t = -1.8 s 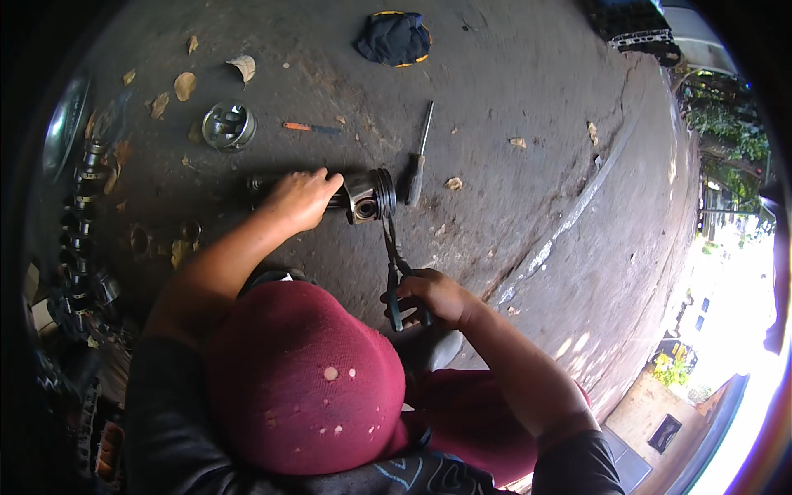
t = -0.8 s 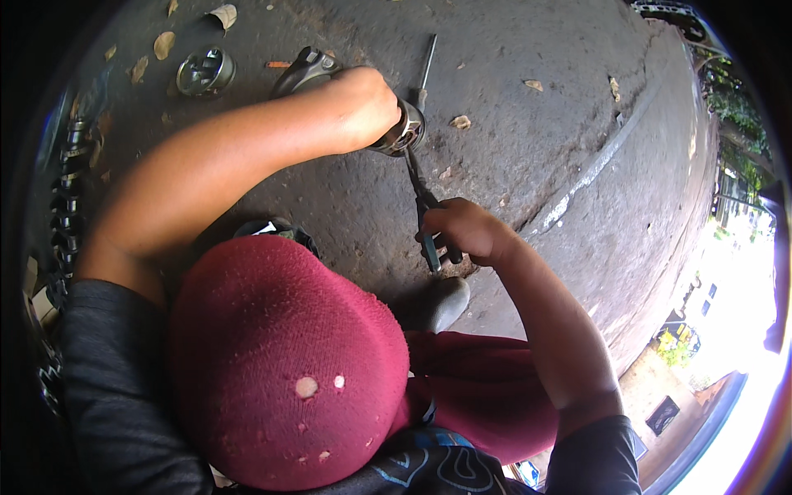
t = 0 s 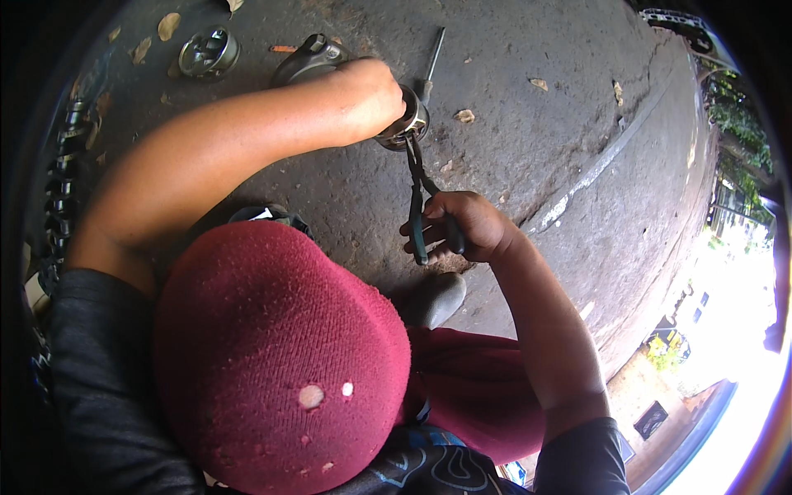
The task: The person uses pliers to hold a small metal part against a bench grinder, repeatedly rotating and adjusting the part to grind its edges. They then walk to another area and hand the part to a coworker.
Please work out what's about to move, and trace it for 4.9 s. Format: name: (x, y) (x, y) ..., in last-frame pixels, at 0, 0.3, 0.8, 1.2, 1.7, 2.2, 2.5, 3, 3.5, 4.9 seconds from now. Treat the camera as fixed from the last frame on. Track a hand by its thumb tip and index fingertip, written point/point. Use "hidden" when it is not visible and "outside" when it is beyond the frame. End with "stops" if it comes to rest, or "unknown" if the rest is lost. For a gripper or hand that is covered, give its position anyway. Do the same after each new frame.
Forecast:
left hand: (366, 107)/(377, 102) (370, 107)/(379, 102) (359, 113)/(379, 102) (359, 122)/(382, 107) stops
right hand: (430, 207)/(413, 220) (419, 211)/(401, 227) (431, 205)/(413, 222) (436, 207)/(414, 221) (428, 209)/(405, 219) (418, 212)/(393, 220) (423, 212)/(396, 220) (440, 203)/(410, 217) (433, 206)/(408, 210) (441, 192)/(419, 201)

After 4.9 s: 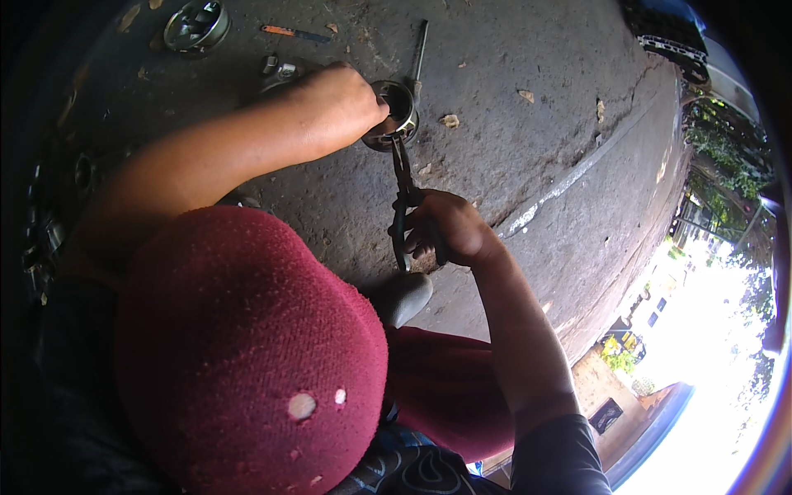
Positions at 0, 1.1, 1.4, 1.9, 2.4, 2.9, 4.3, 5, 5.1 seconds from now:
long-nose pliers with green handles: (406, 191) (406, 192) (406, 185) (401, 188) (404, 187) (406, 188) (519, 286) (586, 451) (604, 465)
piston with connecting rod: (390, 115) (393, 116) (392, 117) (388, 117) (388, 116) (388, 108) (337, 117) (337, 117) hidden
olive green stitched rag: (263, 210) (263, 210) (263, 210) (263, 210) (263, 210) (263, 210) (246, 246) (452, 417) (553, 411)
left hand: (348, 116)/(356, 109) (346, 118)/(356, 109) (345, 117)/(360, 105) (338, 119)/(363, 100) (332, 118)/(364, 97) (330, 110)/(360, 91) (234, 278)/(220, 244) (416, 320)/(432, 254) (639, 337)/(628, 307)
right hand: (423, 199)/(398, 204) (430, 205)/(397, 199) (433, 205)/(403, 211) (425, 214)/(398, 219) (427, 212)/(397, 219) (405, 217)/(391, 219) (527, 372)/(470, 296) (579, 478)/(572, 451) (597, 487)/(595, 461)

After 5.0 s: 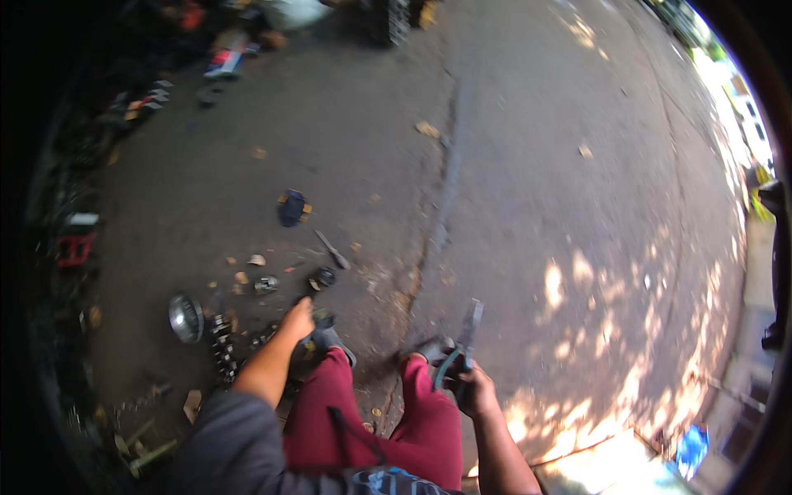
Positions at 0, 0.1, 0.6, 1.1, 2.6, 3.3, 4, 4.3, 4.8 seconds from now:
long-nose pliers with green handles: (463, 349) (511, 358) (599, 436) (559, 458) (680, 467) (624, 487) outside outside outside
olive green stitched rag: (314, 329) (345, 321) (576, 245) (671, 263) hidden (655, 487) outside outside outside
left hand: (307, 315)/(310, 304) (340, 282)/(344, 276) (575, 238)/(562, 223) (678, 258)/(675, 249) (701, 396)/(700, 393) (654, 492)/(653, 489) outside outside outside
right hand: (463, 373)/(448, 352) (515, 385)/(496, 357) (595, 445)/(592, 439) (561, 458)/(561, 457) (681, 466)/(680, 464) (625, 484)/(628, 484) outside outside outside

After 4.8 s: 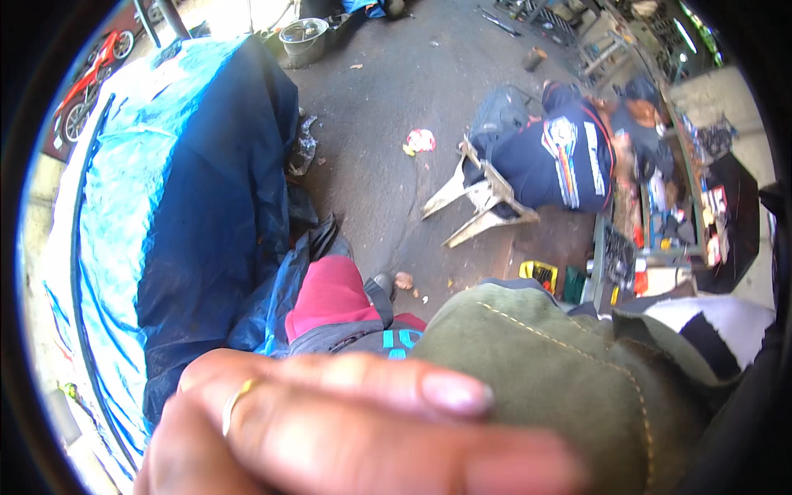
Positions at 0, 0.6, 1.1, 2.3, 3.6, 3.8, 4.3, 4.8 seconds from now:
long-nose pliers with green handles: (442, 254) (439, 122) (475, 62) (563, 34) (612, 41) (619, 49) (626, 51) (627, 47)
olive green stitched rag: (569, 377) outside hidden outside hidden hidden hidden hidden
left hand: outside outside outside outside (605, 22)/(607, 23) (611, 36)/(611, 35) (613, 41)/(611, 41) (626, 42)/(626, 45)
right hand: (479, 304)/(477, 309) (444, 128)/(441, 133) (477, 65)/(474, 70) (563, 33)/(560, 35) (612, 40)/(610, 41) (619, 48)/(617, 49) (626, 49)/(624, 50) (627, 46)/(627, 48)

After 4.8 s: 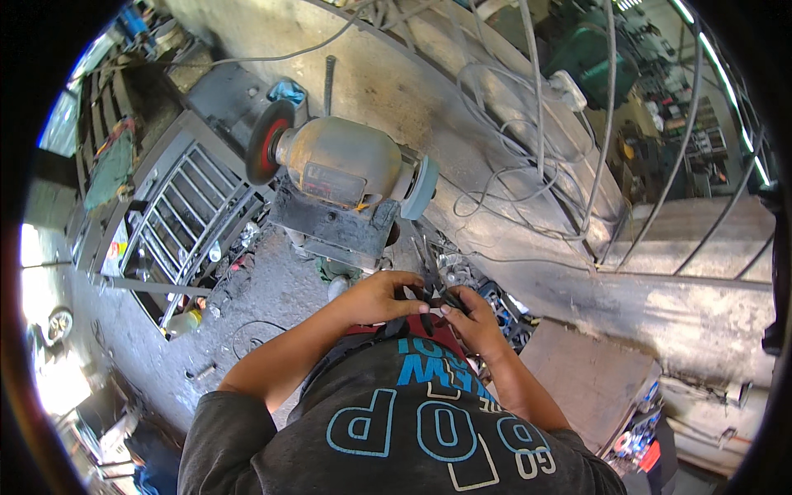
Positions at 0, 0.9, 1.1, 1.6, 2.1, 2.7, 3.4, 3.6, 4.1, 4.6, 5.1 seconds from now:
long-nose pliers with green handles: (434, 280) (430, 287) (425, 274) (422, 270) (420, 266) (416, 255) stops
left hand: (424, 309)/(426, 292) (432, 317)/(416, 301) (424, 306)/(408, 281) (423, 301)/(409, 278) (421, 293)/(408, 274) (413, 281)/(398, 262) (415, 283)/(401, 267) (413, 284)/(400, 267) stops
right hand: (441, 305)/(441, 296) (448, 310)/(451, 305) (440, 302)/(447, 300) (441, 297)/(444, 292) (442, 295)/(449, 287) (439, 283)/(445, 275) (438, 284)/(442, 279) stops

